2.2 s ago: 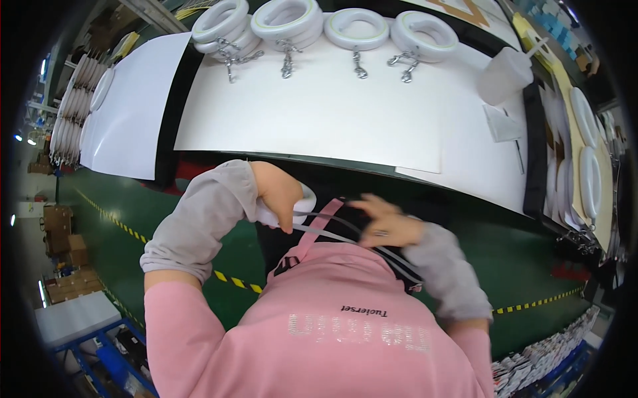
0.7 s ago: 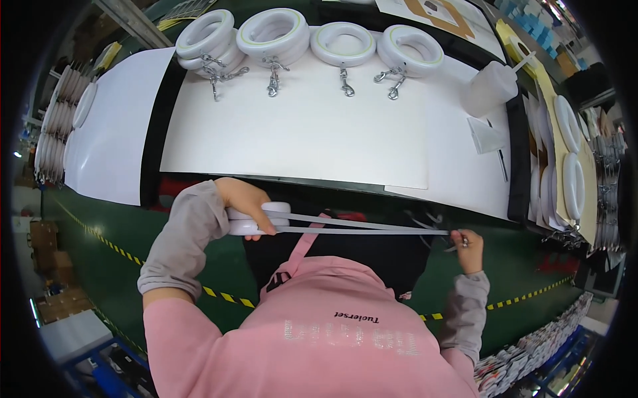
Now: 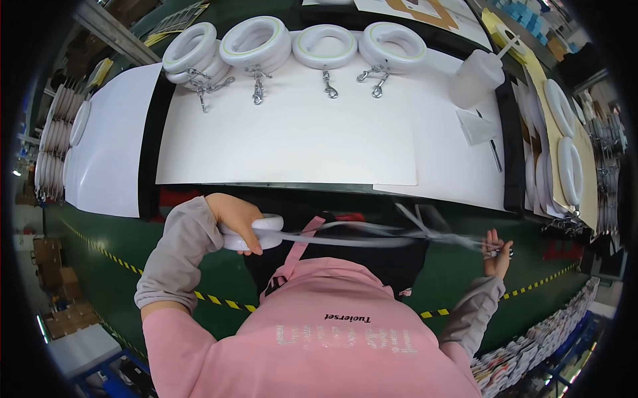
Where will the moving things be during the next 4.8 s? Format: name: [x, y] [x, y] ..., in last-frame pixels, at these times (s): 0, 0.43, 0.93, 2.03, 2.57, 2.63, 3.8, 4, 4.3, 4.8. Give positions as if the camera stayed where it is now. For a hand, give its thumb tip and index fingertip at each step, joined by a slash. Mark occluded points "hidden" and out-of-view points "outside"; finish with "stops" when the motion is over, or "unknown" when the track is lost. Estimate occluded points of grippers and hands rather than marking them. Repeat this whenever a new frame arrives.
pair of white ring leashes: [253, 234] [266, 233] [330, 243] [327, 27] stops
large white paper sheet: [113, 144] [113, 144] [113, 144] [113, 144] [113, 144] [113, 144] [157, 111] [194, 50] outside outside
white ring leash: [80, 123] [80, 123] [80, 123] [80, 123] [80, 123] [80, 123] [94, 116] [70, 124] [62, 186] [71, 170]
left hand: [258, 255]/[255, 250] [296, 203]/[283, 244] [347, 202]/[350, 237] [318, 49]/[311, 19] [147, 199]/[127, 178] [151, 195]/[128, 173] [107, 107]/[99, 111] [63, 117]/[71, 112] [45, 175]/[56, 164] [91, 167]/[89, 156]
right hand: [512, 240]/[500, 242] [528, 255]/[521, 257] [406, 232]/[380, 205] [418, 164]/[427, 148] [356, 144]/[354, 126] [316, 145]/[311, 129] [162, 101]/[161, 82] [321, 15]/[318, 2] [437, 2]/outside [452, 11]/[448, 28]

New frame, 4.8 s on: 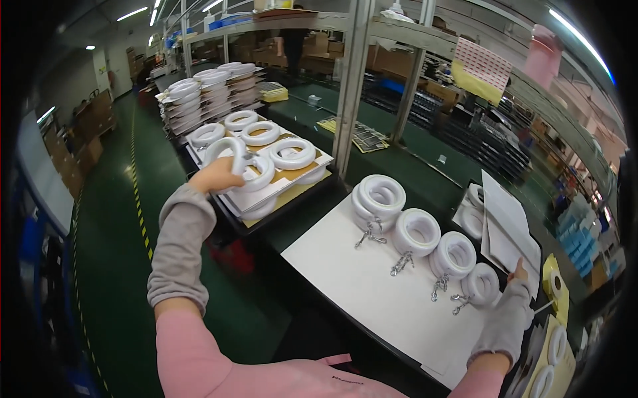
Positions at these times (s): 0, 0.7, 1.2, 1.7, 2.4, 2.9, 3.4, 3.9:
white ring leash: [223, 159] [277, 170] [421, 328] [436, 347] [431, 352] [433, 337] hidden hidden
white ring leash: [255, 172] [299, 180] [448, 338] [453, 357] [449, 362] [465, 367] hidden hidden
left hand: [241, 183]/[242, 169] [291, 169]/[288, 164] [419, 345]/[426, 325] [437, 361]/[443, 346] [416, 379]/[421, 369] [415, 373]/[423, 364] [415, 375]/[413, 375] [383, 364]/[378, 370]
right hand: [523, 255]/[513, 267] [427, 339]/[426, 337] [418, 350]/[425, 334] [414, 381]/[431, 358] [407, 379]/[444, 354] [398, 376]/[407, 359] [387, 383]/[387, 362] [364, 393]/[373, 367]

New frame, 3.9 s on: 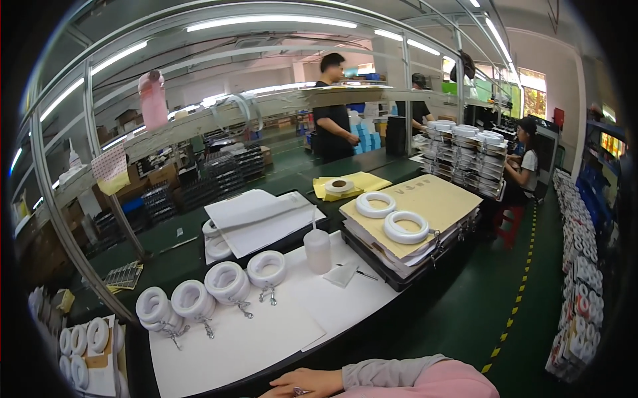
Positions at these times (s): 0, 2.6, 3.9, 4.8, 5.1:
left hand: [297, 377]/[304, 381] outside outside [251, 395]/outside [249, 397]/outside
right hand: outside/[276, 390] [454, 324]/[456, 322] outside [408, 314]/[418, 321] [444, 288]/[443, 293]

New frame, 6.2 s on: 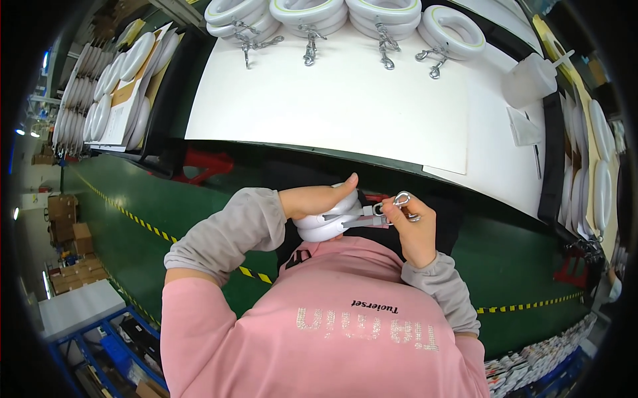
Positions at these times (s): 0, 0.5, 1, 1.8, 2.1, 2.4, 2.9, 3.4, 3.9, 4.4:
white ring leash: [327, 209] [340, 221] [217, 179] [303, 206] [312, 215] [316, 215] [323, 223] [429, 38] [455, 12] [445, 151]
white ring leash: [330, 226] [337, 240] [214, 190] [301, 221] [311, 232] [316, 233] [328, 240] [439, 58] [453, 26] [459, 20]
left hand: [356, 174]/[354, 217] [378, 195]/[378, 220] [243, 169]/[235, 180] [334, 197]/[321, 221] [348, 203]/[336, 223] [350, 199]/[341, 226] [353, 213]/[351, 226] [444, 115]/[432, 83] [464, 51]/[461, 33] [441, 74]/[462, 142]
right hand: [383, 208]/[382, 207] [356, 238]/[345, 227] [571, 338]/[571, 335] [460, 197]/[456, 189] [417, 232]/[404, 231] [374, 220]/[378, 214] [363, 229]/[362, 220] [407, 220]/[406, 211] [438, 223]/[437, 215] [409, 224]/[461, 168]

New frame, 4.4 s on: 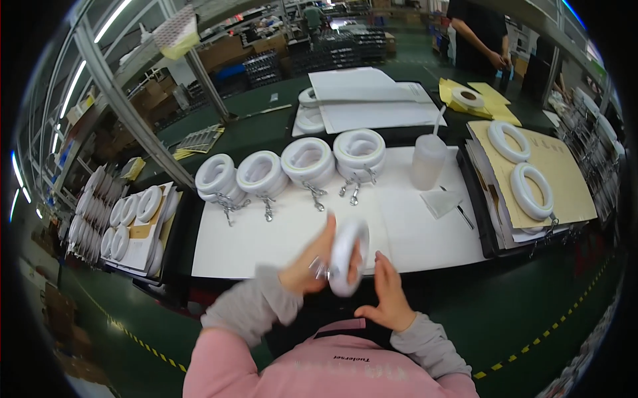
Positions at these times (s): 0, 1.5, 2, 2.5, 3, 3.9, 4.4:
white ring leash: [348, 257] [275, 319] [324, 311] [289, 307] [317, 318] [174, 291] [291, 315]
left hand: [330, 212]/[360, 246] [275, 322]/[274, 329] [328, 321]/[313, 321] [286, 314]/[273, 319] [323, 322]/[306, 328] [176, 305]/[177, 291] [280, 322]/[277, 318]
right hand: [354, 312]/[376, 262] [580, 335]/[576, 331] [357, 325]/[360, 327] [505, 329]/[507, 330] [366, 322]/[363, 326] [580, 257]/[580, 253] [404, 320]/[403, 319]

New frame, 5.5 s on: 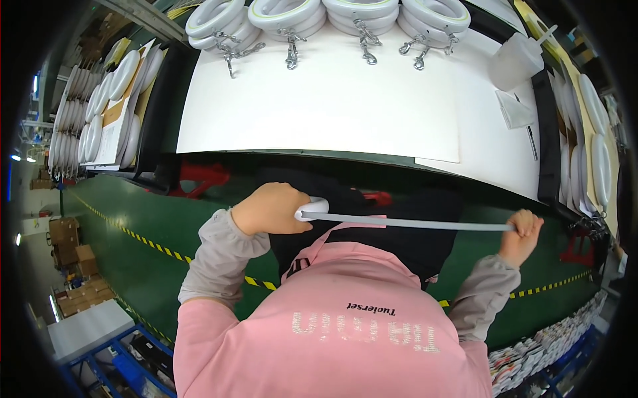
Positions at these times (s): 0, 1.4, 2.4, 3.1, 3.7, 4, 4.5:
white ring leash: [310, 209] [207, 92] stops
white ring leash: [124, 75] [129, 80] [86, 128] [383, 126] [388, 139] [399, 156] [372, 214]
white ring leash: [93, 137] [93, 137] [91, 118] [410, 150] [414, 147] [429, 164] [395, 219]
left hand: [306, 226]/[301, 217] [149, 70]/[134, 75] [92, 120]/[93, 118] [380, 199]/[423, 155] [408, 196]/[415, 145] [405, 229]/[425, 159] [357, 194]/[398, 198]
right hand: [543, 217]/[533, 230] [427, 150]/[439, 132] [426, 147]/[433, 131] [404, 120]/[395, 79] [390, 198]/[434, 146] [398, 216]/[424, 176] [365, 243]/[351, 217]

